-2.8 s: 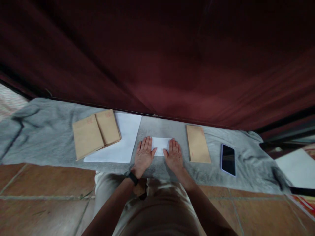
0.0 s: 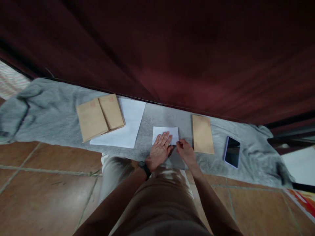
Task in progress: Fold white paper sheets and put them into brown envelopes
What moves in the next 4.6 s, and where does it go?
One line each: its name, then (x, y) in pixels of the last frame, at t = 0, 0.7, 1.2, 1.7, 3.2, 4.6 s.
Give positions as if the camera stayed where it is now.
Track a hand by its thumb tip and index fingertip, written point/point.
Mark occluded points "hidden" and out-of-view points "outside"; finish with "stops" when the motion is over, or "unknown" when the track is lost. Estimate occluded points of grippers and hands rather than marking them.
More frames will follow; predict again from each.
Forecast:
left hand: (172, 147)/(172, 137) (165, 143)/(164, 132) (166, 141)/(164, 131) (166, 145)/(168, 138) (161, 142)/(162, 132) (161, 137)/(162, 127)
right hand: (177, 142)/(176, 143) (170, 140)/(172, 131) (171, 141)/(175, 132) (177, 132)/(174, 127) (172, 145)/(176, 135) (167, 143)/(169, 133)

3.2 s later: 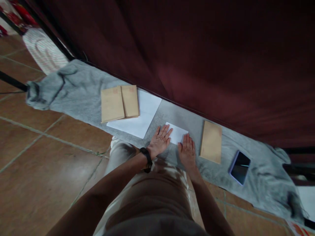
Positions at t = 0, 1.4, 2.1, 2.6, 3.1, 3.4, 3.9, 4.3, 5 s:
folded white paper: (176, 134) (176, 134) (175, 133) (176, 134) (177, 133) (186, 124) (176, 134) stops
left hand: (170, 139)/(172, 129) (171, 134)/(173, 125) (168, 133)/(169, 124) (167, 135)/(168, 127) (168, 131)/(167, 126) (171, 126)/(172, 127) (166, 133)/(166, 121) (165, 130)/(166, 120) (166, 131)/(169, 121)
right hand: (180, 144)/(186, 136) (175, 141)/(179, 133) (177, 138)/(184, 131) (180, 140)/(187, 133) (177, 142)/(183, 133) (188, 134)/(184, 128) (190, 138)/(189, 135) (185, 142)/(186, 138) (175, 141)/(178, 133)

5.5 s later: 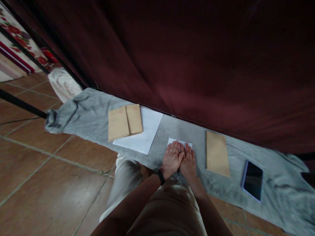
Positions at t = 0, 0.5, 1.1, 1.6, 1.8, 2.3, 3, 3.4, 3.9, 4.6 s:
left hand: (182, 154)/(180, 145) (179, 153)/(177, 142) (179, 154)/(180, 144) (180, 155)/(183, 146) (180, 155)/(182, 146) (180, 155)/(182, 146) (170, 150)/(170, 140) (184, 162)/(186, 152) (177, 158)/(176, 147) (175, 156)/(179, 149)
right hand: (182, 157)/(182, 146) (186, 156)/(190, 147) (183, 152)/(183, 144) (184, 153)/(186, 144) (187, 155)/(189, 145) (187, 158)/(188, 148) (185, 162)/(190, 152) (186, 162)/(190, 152) (187, 160)/(189, 151) (190, 149)/(189, 143)

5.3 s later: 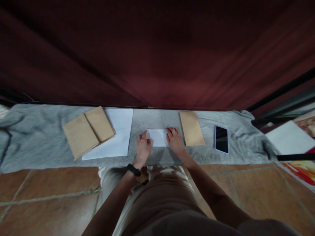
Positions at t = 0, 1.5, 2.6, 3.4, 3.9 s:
left hand: (148, 140)/(147, 131) (160, 143)/(157, 133) (159, 143)/(158, 133) (157, 143)/(153, 134) (159, 147)/(160, 135)
right hand: (167, 135)/(165, 129) (164, 143)/(166, 133) (171, 141)/(170, 136) (168, 140)/(168, 144) (165, 137)/(166, 143)

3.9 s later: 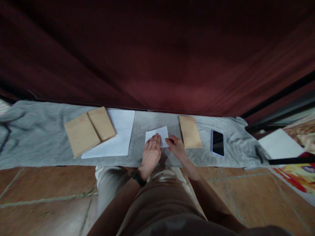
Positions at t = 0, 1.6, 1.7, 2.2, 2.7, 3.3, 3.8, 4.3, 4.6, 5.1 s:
folded white paper: (157, 138) (157, 141) (157, 140) (166, 132) (162, 142) (160, 144) (160, 144) (160, 145) (161, 145) (167, 139)
brown envelope: (82, 134) (82, 134) (82, 134) (82, 134) (82, 134) (82, 134) (83, 133) (71, 141) (103, 141) (127, 141)
left hand: (159, 148)/(160, 136) (148, 145)/(145, 138) (149, 144)/(145, 137) (151, 136)/(149, 134) (153, 146)/(150, 134) (142, 140)/(140, 132) (85, 144)/(72, 142) (75, 152)/(68, 155) (111, 150)/(102, 154) unknown
right hand: (165, 138)/(166, 144) (170, 140)/(169, 136) (169, 142)/(168, 135) (170, 135)/(167, 132) (175, 142)/(177, 139) (159, 151)/(158, 142) (160, 151)/(158, 142) (160, 150)/(158, 142) (160, 150)/(158, 142) (147, 145)/(146, 145)

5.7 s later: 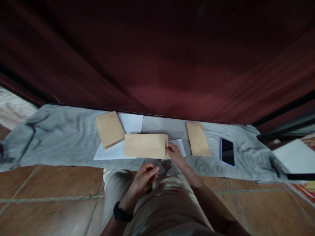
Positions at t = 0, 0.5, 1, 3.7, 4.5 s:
brown envelope: (146, 146) (152, 151) (154, 151) (151, 157) (140, 152)
left hand: (158, 165)/(155, 169) (153, 163)/(152, 140) (154, 161)/(156, 141) (153, 165)/(162, 148) (145, 160)/(147, 141)
right hand: (163, 148)/(161, 149) (168, 153)/(165, 152) (174, 152)/(171, 150) (164, 155)/(161, 153) (178, 150)/(183, 144)

